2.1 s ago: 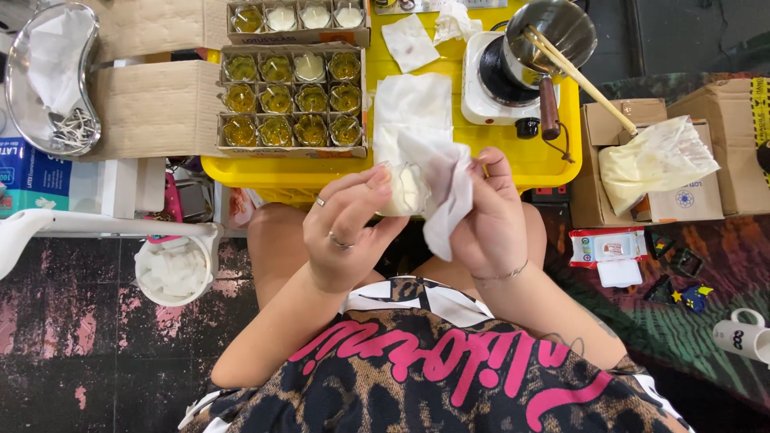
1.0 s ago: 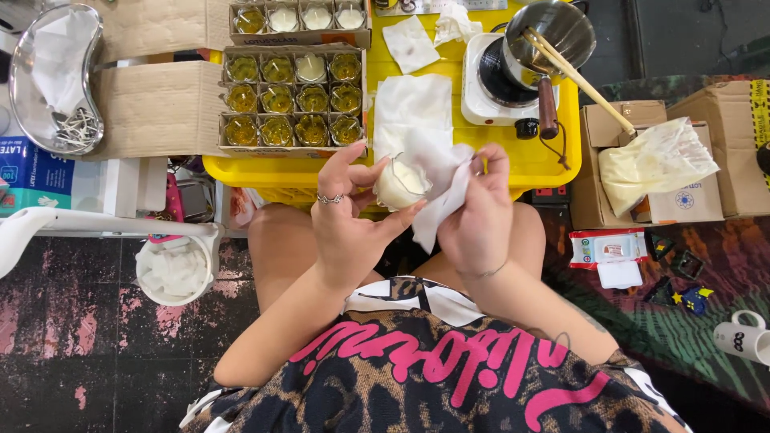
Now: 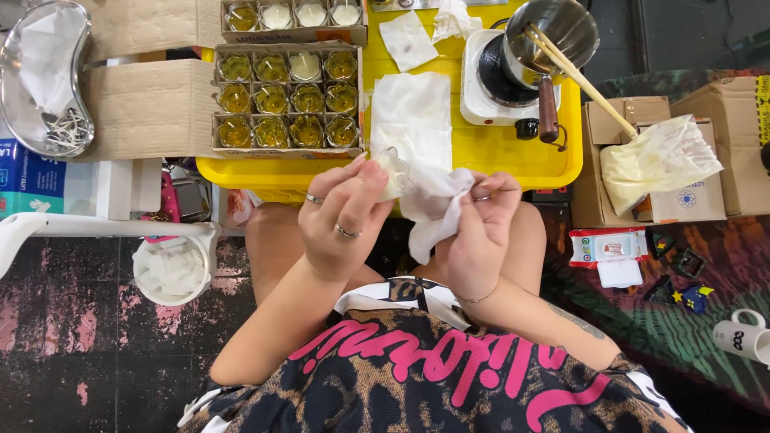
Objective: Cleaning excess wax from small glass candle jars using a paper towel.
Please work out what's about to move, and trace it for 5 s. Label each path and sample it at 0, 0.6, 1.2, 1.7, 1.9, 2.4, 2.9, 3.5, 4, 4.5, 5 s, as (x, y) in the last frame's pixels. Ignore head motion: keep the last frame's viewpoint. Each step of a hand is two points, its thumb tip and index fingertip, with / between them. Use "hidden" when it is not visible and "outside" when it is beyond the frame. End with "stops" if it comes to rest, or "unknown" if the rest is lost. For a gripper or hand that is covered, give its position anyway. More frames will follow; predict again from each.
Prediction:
white paper towel: (436, 204) (439, 209) (419, 179) (426, 190) (433, 188) (428, 184) (430, 184) (429, 163) (449, 139) (446, 155) (437, 168)
small glass jar of white wax: (389, 176) (387, 170) outside outside outside hidden hidden outside stops
small glass jar of white wax: hidden hidden outside outside outside outside outside (359, 17) (408, 141) (410, 153) (402, 156)
left hand: (389, 175)/(381, 171) (385, 180)/(376, 163) (290, 17)/outside outside outside outside outside (355, 21)/outside (412, 166)/(401, 113) (407, 170)/(413, 132) (397, 162)/(412, 126)
right hand: (458, 198)/(485, 183) (463, 187)/(487, 164) (480, 128)/(421, 123) (441, 162)/(421, 152) (451, 163)/(428, 153) (447, 162)/(428, 152) (448, 163)/(431, 153) (450, 149)/(436, 132) (484, 137)/(469, 120) (465, 174)/(469, 136) (461, 180)/(483, 134)

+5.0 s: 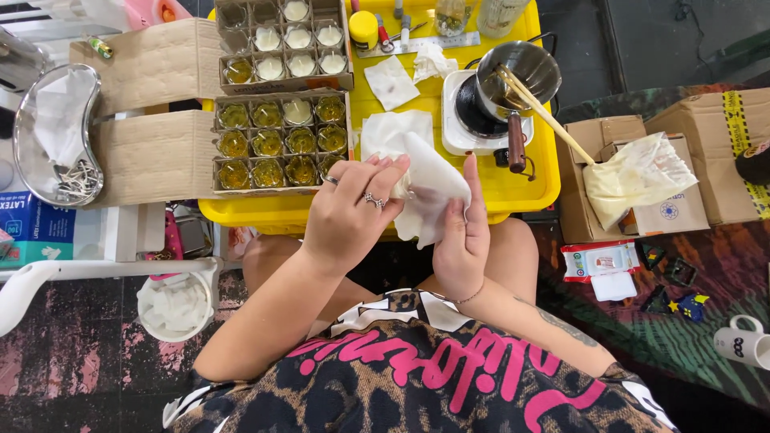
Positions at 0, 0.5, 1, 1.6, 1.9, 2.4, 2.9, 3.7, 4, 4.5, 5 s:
white paper towel: (431, 192) (433, 207) (446, 194) (438, 189) (428, 196) (458, 178) (443, 178) (448, 193) (440, 194) (445, 186) (456, 185)
small glass jar of white wax: (397, 184) (397, 180) (386, 191) (386, 189) (384, 191) (380, 189) (389, 194) (414, 203) (401, 190) (374, 168) (377, 156)
left hand: (393, 189)/(404, 158) (393, 184)/(411, 167) (391, 186)/(379, 184) (394, 200)/(383, 176) (386, 201)/(380, 179) (394, 209)/(361, 167) (362, 198)/(396, 166) (416, 226)/(408, 178) (403, 206)/(394, 165) (341, 165)/(388, 152) (347, 152)/(403, 153)
right hand: (453, 203)/(471, 160) (456, 193)/(458, 150) (489, 167)/(458, 141) (444, 208)/(493, 141) (426, 213)/(486, 147) (468, 198)/(514, 127) (469, 189)/(475, 143) (473, 177)/(468, 169) (470, 182)/(463, 160) (482, 184)/(479, 149) (491, 186)/(494, 144)

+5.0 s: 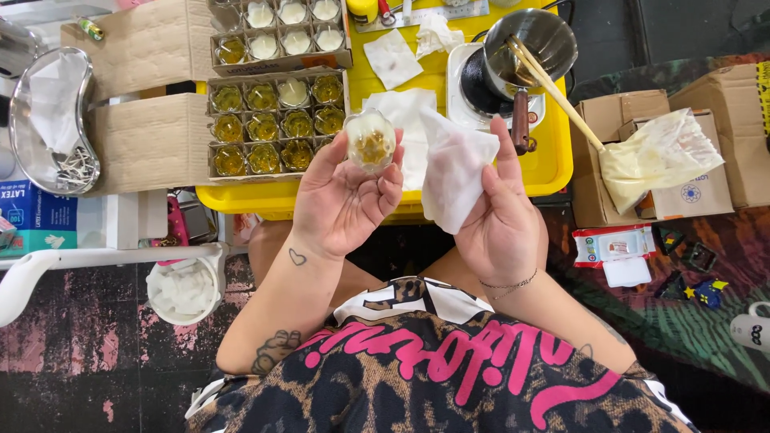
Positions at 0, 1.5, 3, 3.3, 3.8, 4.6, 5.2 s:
white paper towel: (455, 168) (444, 152) (451, 164) (448, 166) (446, 170) (427, 178) (417, 159)
small glass jar of white wax: (371, 140) (404, 183) (374, 162) (363, 174) (352, 143) (286, 10) outside
left hand: (338, 135)/(398, 135) (415, 199)/(391, 161) (341, 154)/(393, 155) (342, 170)/(382, 149) (326, 138)/(363, 137) (305, 24)/outside outside
right hand: (491, 170)/(495, 124) (469, 168)/(494, 115) (484, 168)/(522, 107) (484, 172)/(510, 112) (483, 170)/(508, 115) (459, 172)/(460, 126) (449, 153)/(449, 111)

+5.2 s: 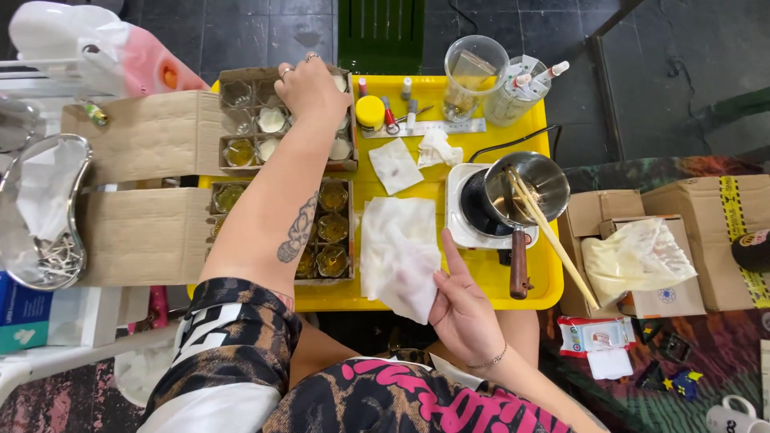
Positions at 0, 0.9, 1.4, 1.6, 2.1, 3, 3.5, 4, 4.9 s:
white paper towel: (410, 277) (411, 261) (373, 298) (371, 306) (392, 312) (415, 304) (416, 305) (414, 308) (420, 300)
small glass jar of white wax: (338, 84) (325, 95) stops
small glass jar of white wax: (343, 120) (343, 120) (343, 120) (343, 120) (343, 120) hidden hidden (333, 105) (361, 266)
left hand: (348, 98)/(319, 74) (361, 237)/(377, 235) (350, 266)/(362, 252) (355, 276)/(369, 260) (364, 291)/(357, 283) (345, 127)/(320, 100) (334, 126)/(310, 100) (344, 124)/(303, 96) (363, 298)/(347, 218)
right hand: (442, 275)/(441, 230) (444, 270)/(454, 207) (446, 304)/(421, 260) (457, 288)/(375, 289) (414, 333)/(398, 284) (439, 299)/(416, 267) (439, 302)/(414, 269) (442, 300)/(412, 271) (440, 290)/(406, 267)

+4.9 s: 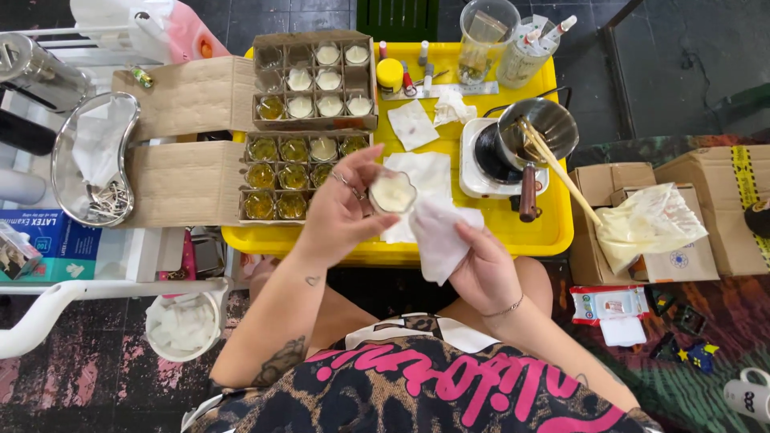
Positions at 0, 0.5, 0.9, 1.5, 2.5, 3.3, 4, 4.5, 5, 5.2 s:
white paper towel: (443, 235) (448, 238) (458, 233) (452, 245) (455, 246) (449, 256) (453, 263) (459, 242) (464, 234) (450, 236)
small glass jar of white wax: (391, 194) (406, 225) (402, 232) (403, 231) (411, 232) (409, 235) (417, 240) (398, 224) (401, 218) (412, 223)
left hand: (393, 220)/(379, 150) (417, 244)/(401, 200) (412, 251)/(381, 186) (409, 251)/(388, 178) (416, 251)/(406, 194) (412, 256)/(406, 207) (415, 262)/(419, 222) (398, 244)/(391, 197) (408, 236)/(402, 199) (423, 236)/(400, 198)
right hand: (462, 223)/(430, 206) (460, 227)/(460, 193) (467, 228)/(474, 197) (446, 256)/(451, 226) (454, 248)/(462, 222) (462, 240)/(464, 208) (469, 237)/(453, 217) (489, 223)/(457, 206) (481, 229)/(478, 200) (468, 234)/(472, 197)

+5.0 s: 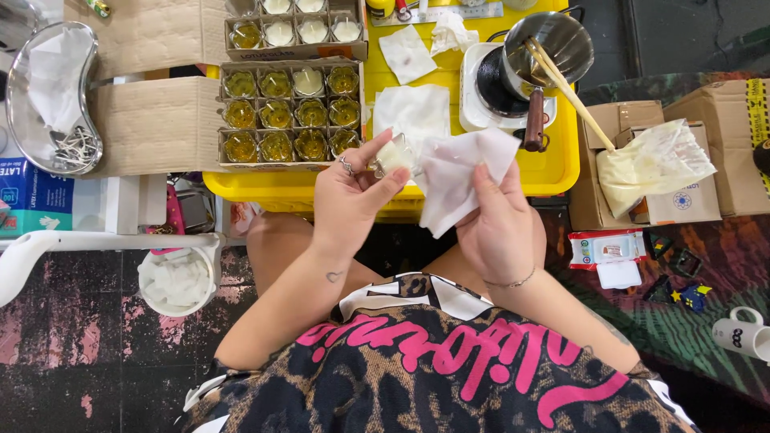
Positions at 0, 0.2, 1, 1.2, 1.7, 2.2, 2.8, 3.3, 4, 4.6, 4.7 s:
white paper towel: (463, 176) (448, 178) (448, 186) (447, 183) (456, 168) (472, 165) (466, 174) (465, 174) (453, 172) (496, 161) (491, 163)
small glass jar of white wax: (395, 159) (406, 162) (400, 174) (399, 176) (387, 176) (389, 180) (394, 173) (402, 184) (397, 186) (412, 175) (413, 176)
left hand: (403, 179)/(396, 139) (419, 178)/(393, 135) (405, 189)/(415, 184) (399, 189)/(414, 186) (396, 191)/(394, 190) (393, 189)/(393, 187) (392, 178)/(402, 178) (397, 194)/(411, 202) (393, 190)/(407, 203) (413, 196)/(403, 157) (415, 198)/(405, 157)
right hand: (482, 169)/(479, 138) (468, 175)/(472, 135) (463, 185)/(456, 141) (464, 182)/(454, 140) (474, 173)/(461, 132) (481, 176)/(480, 144) (459, 193)/(468, 156) (474, 188)/(478, 144) (479, 175)/(470, 132) (488, 184)/(510, 146) (490, 183)/(514, 141)

